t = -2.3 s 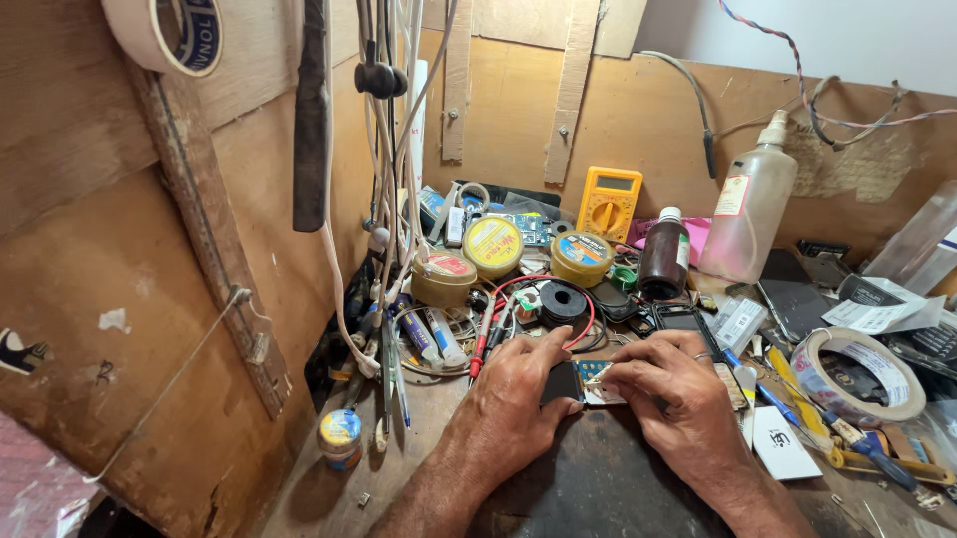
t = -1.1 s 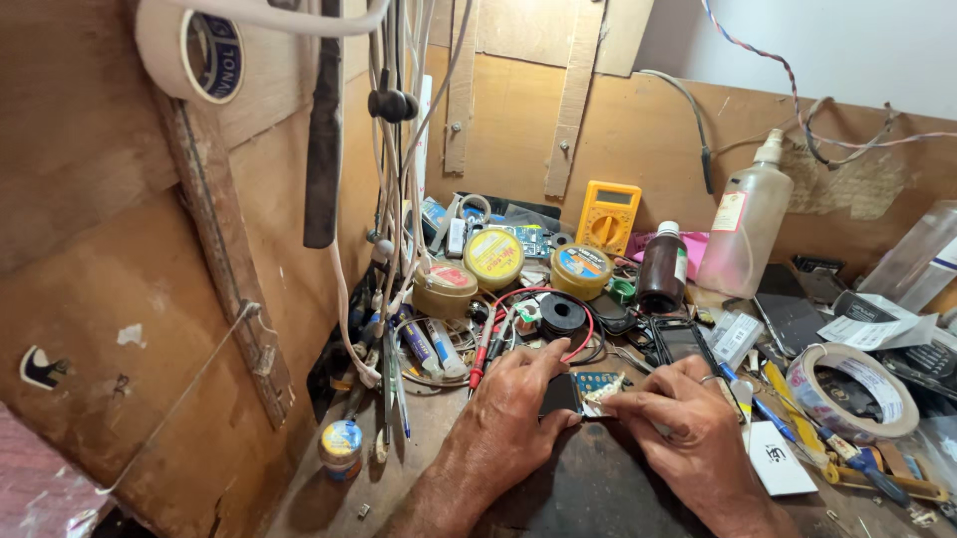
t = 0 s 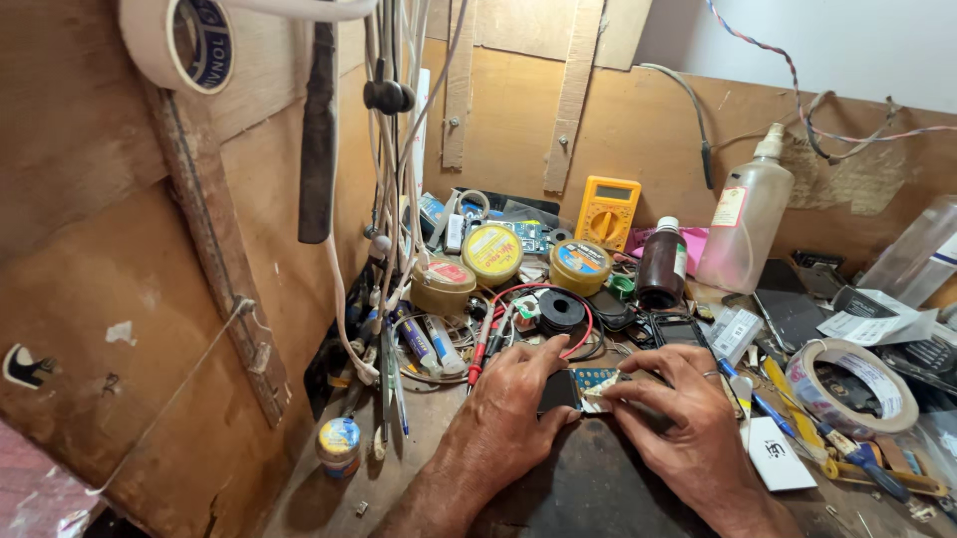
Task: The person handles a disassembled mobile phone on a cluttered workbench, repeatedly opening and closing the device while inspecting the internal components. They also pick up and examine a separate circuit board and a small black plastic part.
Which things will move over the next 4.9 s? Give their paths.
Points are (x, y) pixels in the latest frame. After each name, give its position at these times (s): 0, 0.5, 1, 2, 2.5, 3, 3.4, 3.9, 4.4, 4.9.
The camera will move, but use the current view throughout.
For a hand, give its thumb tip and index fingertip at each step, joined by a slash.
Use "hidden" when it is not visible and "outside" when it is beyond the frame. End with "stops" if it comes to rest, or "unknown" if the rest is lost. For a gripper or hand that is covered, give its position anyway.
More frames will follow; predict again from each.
right hand: (614, 407)/(612, 390) (611, 400)/(609, 383) (597, 410)/(602, 369) (590, 415)/(587, 379) (588, 420)/(587, 383) (621, 377)/(606, 348) (633, 388)/(615, 353) (620, 393)/(603, 347) (618, 387)/(605, 342) (641, 372)/(616, 363)

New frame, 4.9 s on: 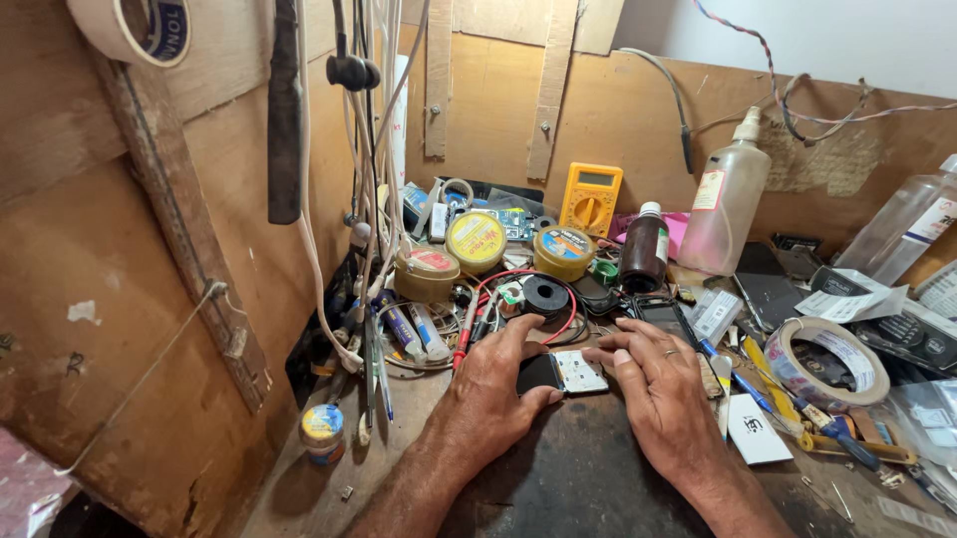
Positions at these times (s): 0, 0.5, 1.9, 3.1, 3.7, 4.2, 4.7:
right hand: (624, 356)/(601, 348) (627, 351)/(610, 343) (616, 354)/(615, 330) (614, 362)/(606, 368) stops

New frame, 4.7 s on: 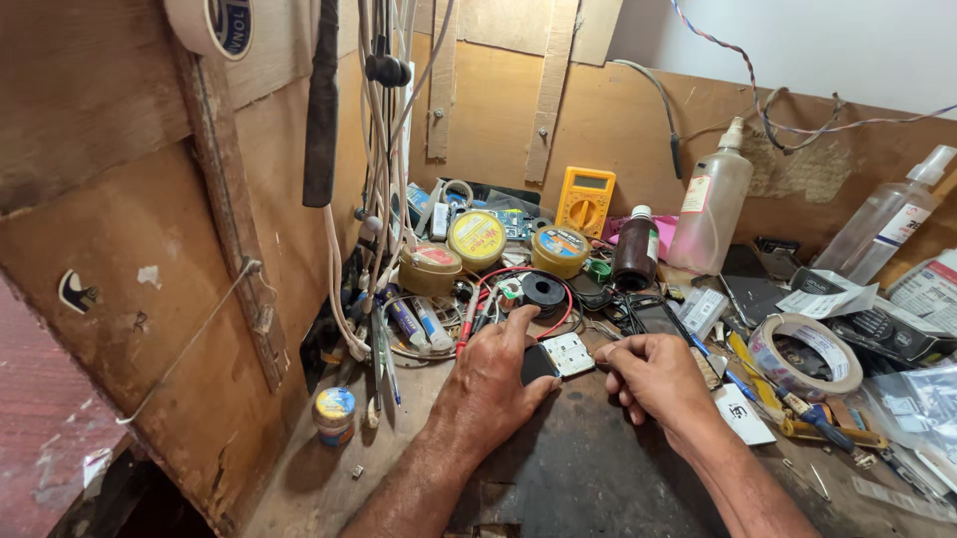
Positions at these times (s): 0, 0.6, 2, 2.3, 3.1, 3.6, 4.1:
right hand: (606, 350)/(599, 365) (603, 354)/(598, 370) (590, 346)/(601, 367) (590, 347)/(598, 365) (597, 360)/(608, 383) (610, 353)/(612, 362) (599, 373)/(591, 346)

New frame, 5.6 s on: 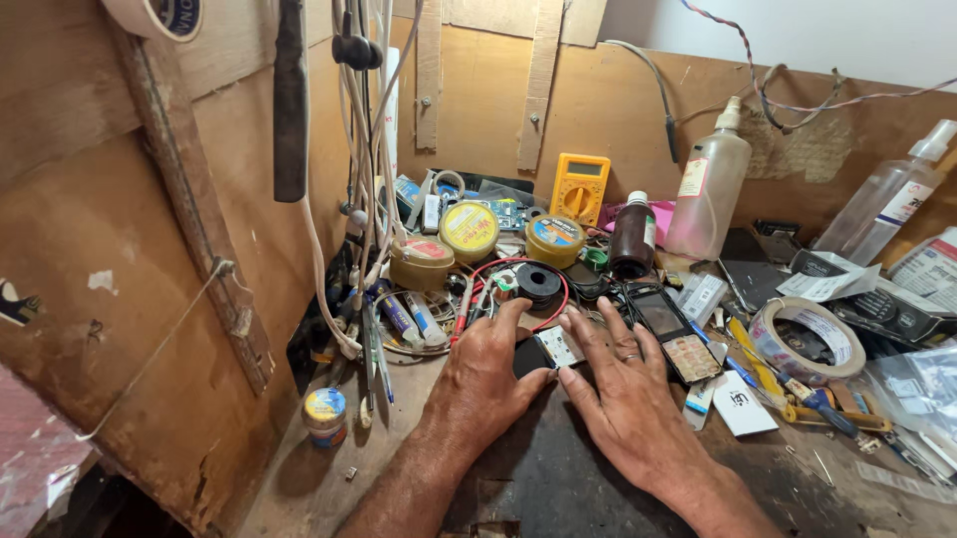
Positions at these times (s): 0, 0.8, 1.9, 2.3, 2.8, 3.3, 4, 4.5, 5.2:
left hand: (547, 377)/(523, 300) (546, 378)/(523, 301) (547, 376)/(533, 296) (544, 379)/(535, 298) (545, 381)/(540, 301) (545, 380)/(540, 301) (543, 371)/(532, 295) (545, 367)/(528, 294) (550, 380)/(553, 299)
right hand: (566, 374)/(575, 314) (589, 362)/(600, 310) (626, 334)/(620, 307) (592, 321)/(579, 325) (593, 328)/(585, 327) (594, 330)/(584, 328) (569, 355)/(559, 312) (581, 352)/(581, 311) (567, 390)/(576, 305)

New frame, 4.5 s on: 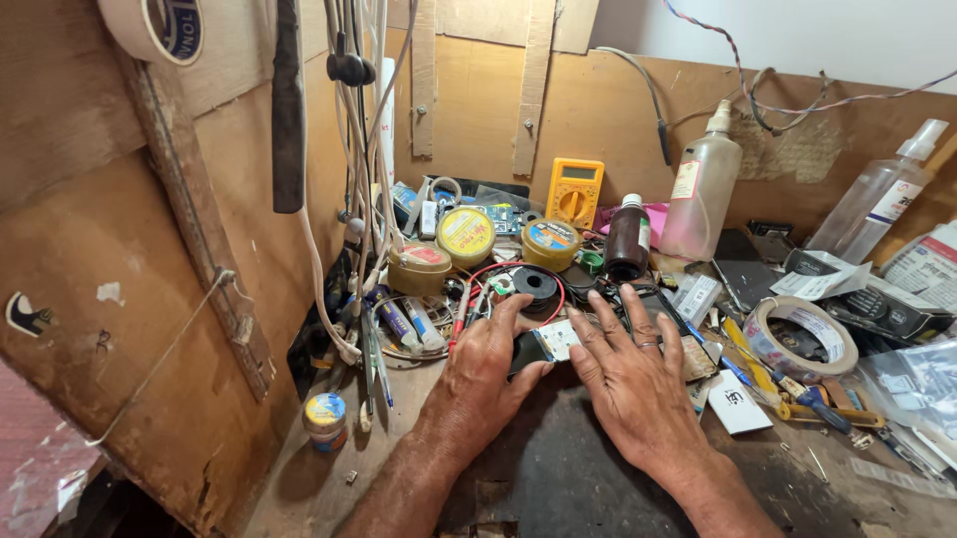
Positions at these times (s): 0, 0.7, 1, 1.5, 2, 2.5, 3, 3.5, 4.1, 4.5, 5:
phone circuit board with black screen and white keypad membrane: (543, 345) (561, 358) (565, 354) (589, 326) (565, 319) (579, 329) (586, 324) stops
left hand: (543, 370)/(525, 298) (548, 382)/(550, 302) (553, 380)/(522, 288) (549, 319)/(541, 314) (540, 305)/(547, 297) (559, 304)/(565, 305) (588, 352)/(581, 347) (586, 352)/(585, 343) stops
right hand: (579, 354)/(579, 313) (565, 392)/(573, 308) (568, 385)/(599, 299) (583, 353)/(643, 281) (606, 331)/(605, 318) (604, 339)/(592, 342) (610, 338)/(598, 338) (609, 344)/(597, 343) (620, 342)/(597, 344) (613, 343)/(594, 341) (603, 353)/(593, 345)

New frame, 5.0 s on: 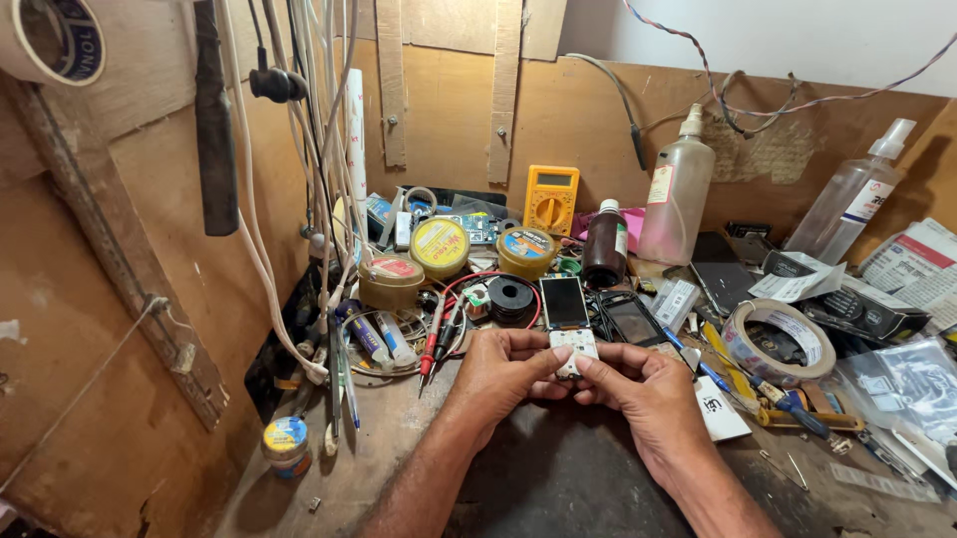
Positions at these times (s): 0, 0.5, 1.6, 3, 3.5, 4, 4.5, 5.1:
phone circuit board with black screen and white keypad membrane: (570, 329) (573, 332) (569, 326) (554, 344) (552, 338) (565, 329) (573, 329) (586, 340)
left hand: (564, 353)/(566, 346) (566, 360)/(568, 350) (561, 364)/(563, 340) (539, 312)/(523, 309) (555, 307)/(531, 301) (549, 315)/(549, 306) (560, 337)/(562, 307) (565, 341)/(574, 313)
right hand: (585, 360)/(575, 352) (583, 349)/(578, 360) (605, 360)/(583, 351) (588, 379)/(576, 365) (578, 389)/(579, 361) (582, 356)/(592, 325) (567, 359)/(581, 322) (577, 368)/(596, 335)

